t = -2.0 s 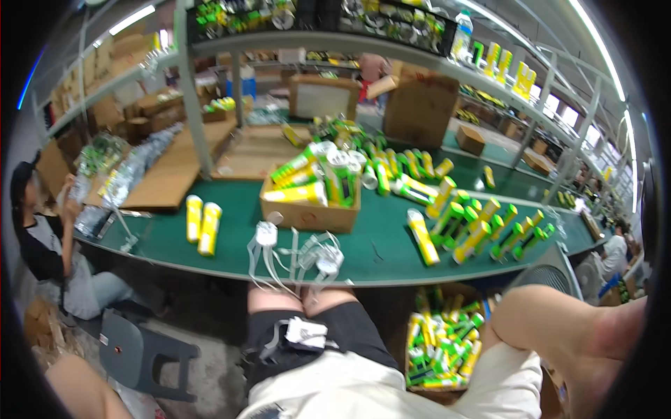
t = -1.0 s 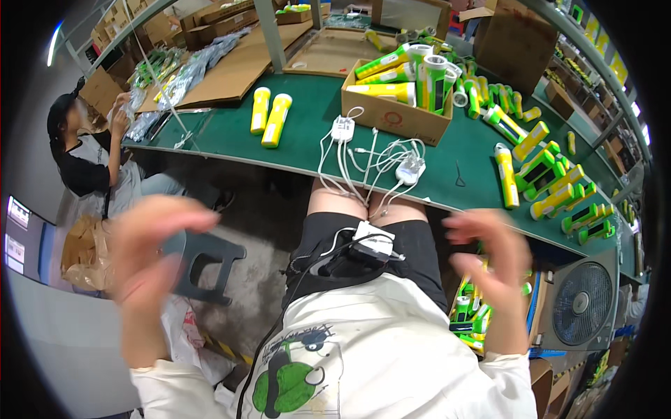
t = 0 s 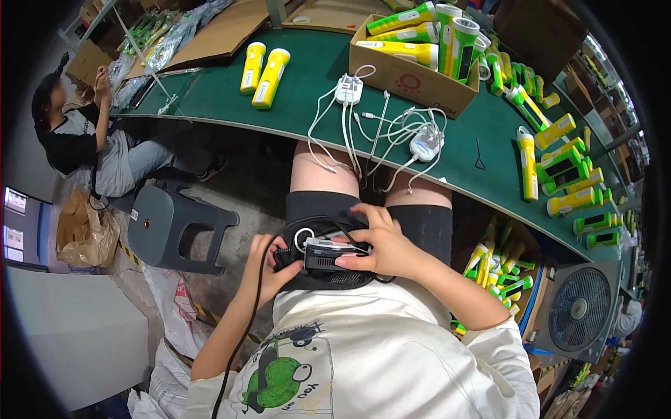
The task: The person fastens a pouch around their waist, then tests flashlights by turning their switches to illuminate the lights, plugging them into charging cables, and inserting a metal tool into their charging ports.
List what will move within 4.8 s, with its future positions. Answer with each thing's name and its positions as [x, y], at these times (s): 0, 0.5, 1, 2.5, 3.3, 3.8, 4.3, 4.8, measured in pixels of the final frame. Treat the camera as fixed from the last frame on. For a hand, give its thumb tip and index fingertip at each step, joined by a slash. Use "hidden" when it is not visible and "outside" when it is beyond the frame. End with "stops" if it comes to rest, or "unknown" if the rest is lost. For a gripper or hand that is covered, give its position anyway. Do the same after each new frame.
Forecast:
black electronic device with white label: [330, 255] [330, 241] [299, 248] hidden hidden hidden hidden hidden
black waist pouch: [325, 262] [320, 251] [319, 260] [332, 235] [330, 233] [329, 240] [348, 231] [352, 235]
left hand: [297, 266]/[284, 247] [268, 250]/[266, 241] [269, 260]/[267, 250] [335, 180]/[341, 176] [293, 250]/[283, 223] [285, 255]/[278, 241] [282, 260]/[268, 241] [264, 258]/[257, 245]
right hand: [344, 265]/[342, 237] [345, 261]/[347, 222] [378, 247]/[354, 237] [359, 260]/[354, 210] [387, 225]/[390, 202] [416, 236]/[395, 230] [278, 247]/[279, 231] [286, 243]/[288, 232]

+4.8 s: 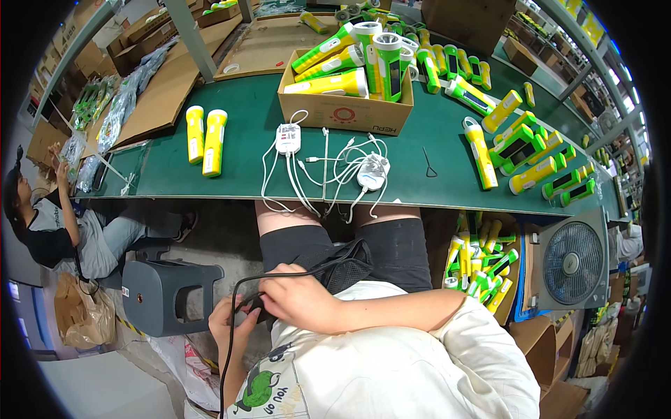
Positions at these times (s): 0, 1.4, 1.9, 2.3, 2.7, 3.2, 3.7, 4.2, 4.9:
black waist pouch: [325, 274] [308, 282] [303, 277] [295, 287] [294, 277] [289, 272] [297, 282] hidden hidden
left hand: [254, 314]/[244, 306] [259, 353]/[258, 359] [261, 354]/[259, 358] [281, 343]/[278, 345] [280, 333]/[279, 334] [266, 322]/[265, 321] [173, 374]/[197, 380] unknown
right hand: [268, 302]/[267, 293] [444, 310]/[453, 301] [438, 324]/[440, 319] [459, 335]/[462, 333] [464, 328]/[465, 325] [462, 333]/[462, 331] [493, 375]/[492, 373] [568, 250]/[565, 247] [468, 314]/[464, 312]

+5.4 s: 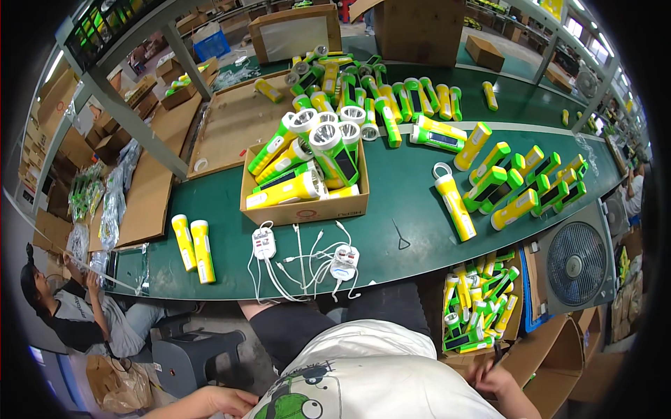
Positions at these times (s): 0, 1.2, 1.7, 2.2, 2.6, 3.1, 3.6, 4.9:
black waist pouch: hidden [342, 321] [341, 319] [338, 319] [335, 326] [331, 328] [334, 326] hidden
left hand: [275, 399]/[283, 397] [331, 337]/[320, 339] [335, 344]/[321, 333] [317, 325]/[321, 325] [328, 323]/[325, 328] [324, 320]/[316, 323] [334, 315]/[329, 316] [274, 201]/[278, 194]
right hand: [480, 378]/[477, 376] [373, 329]/[380, 318] [374, 330]/[371, 321] [357, 328]/[360, 322] [339, 325]/[356, 333] [337, 325]/[353, 336] [335, 332]/[340, 330] [388, 145]/[406, 129]

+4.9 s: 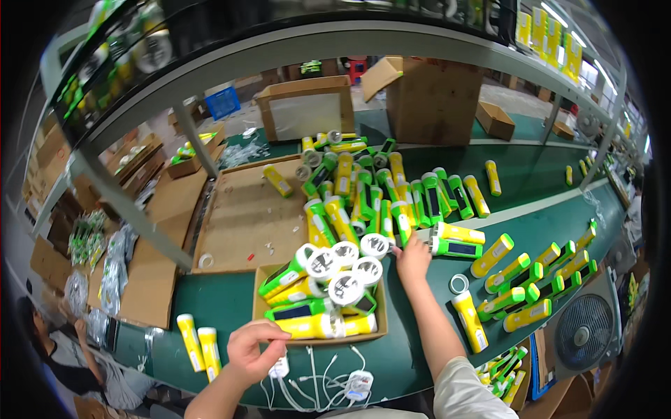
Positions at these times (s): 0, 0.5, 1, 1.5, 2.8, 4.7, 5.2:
green and yellow solar flashlight: [403, 225] [399, 302] [395, 395] [377, 415] [409, 368] [361, 325] [377, 373]
left hand: [287, 345]/[291, 342] [377, 371]/[363, 336] outside/[377, 411] outside outside/[363, 415] unknown
right hand: [399, 247]/[418, 229] [381, 331]/[402, 313] [413, 385]/[387, 368] [405, 409]/[376, 373] [419, 344]/[403, 334] [369, 285]/[349, 290] [404, 343]/[393, 328]

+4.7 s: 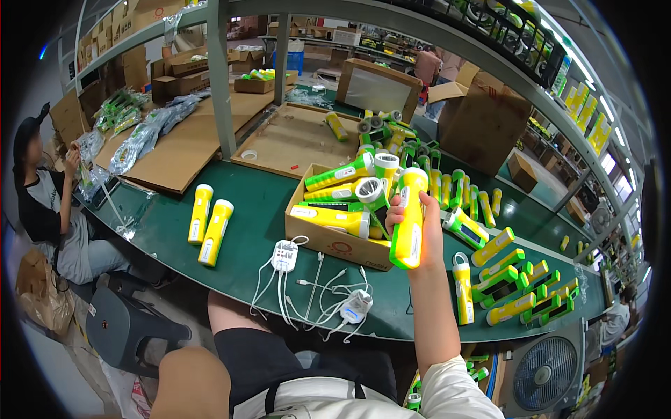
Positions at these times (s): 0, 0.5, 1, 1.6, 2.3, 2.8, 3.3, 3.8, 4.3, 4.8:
green and yellow solar flashlight: [409, 218] [421, 250] [417, 310] [390, 345] [371, 241] [445, 190] [472, 168] outside outside outside
right hand: [422, 191]/[403, 195] [445, 234]/[433, 229] [446, 316]/[444, 283] [411, 385]/[436, 338] [428, 310]/[431, 190] [459, 240]/[533, 145] [464, 172]/[553, 150] [428, 215]/[445, 201] [410, 242]/[416, 235] [403, 246]/[408, 241]

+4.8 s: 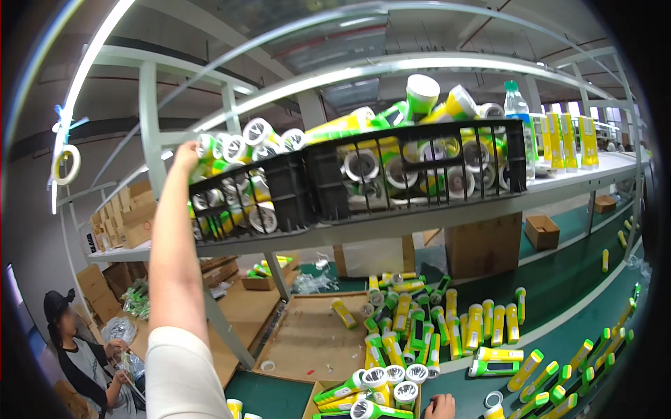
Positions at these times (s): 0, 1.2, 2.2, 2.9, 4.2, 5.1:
green and yellow solar flashlight: hidden [404, 327] outside outside outside outside
green and yellow solar flashlight: hidden [412, 340] outside outside outside [471, 369]
left hand: [189, 144]/[188, 140] [417, 339]/[410, 341] outside outside unknown
right hand: [429, 402]/[433, 395] [419, 404]/[421, 400] outside/[407, 414] outside outside outside

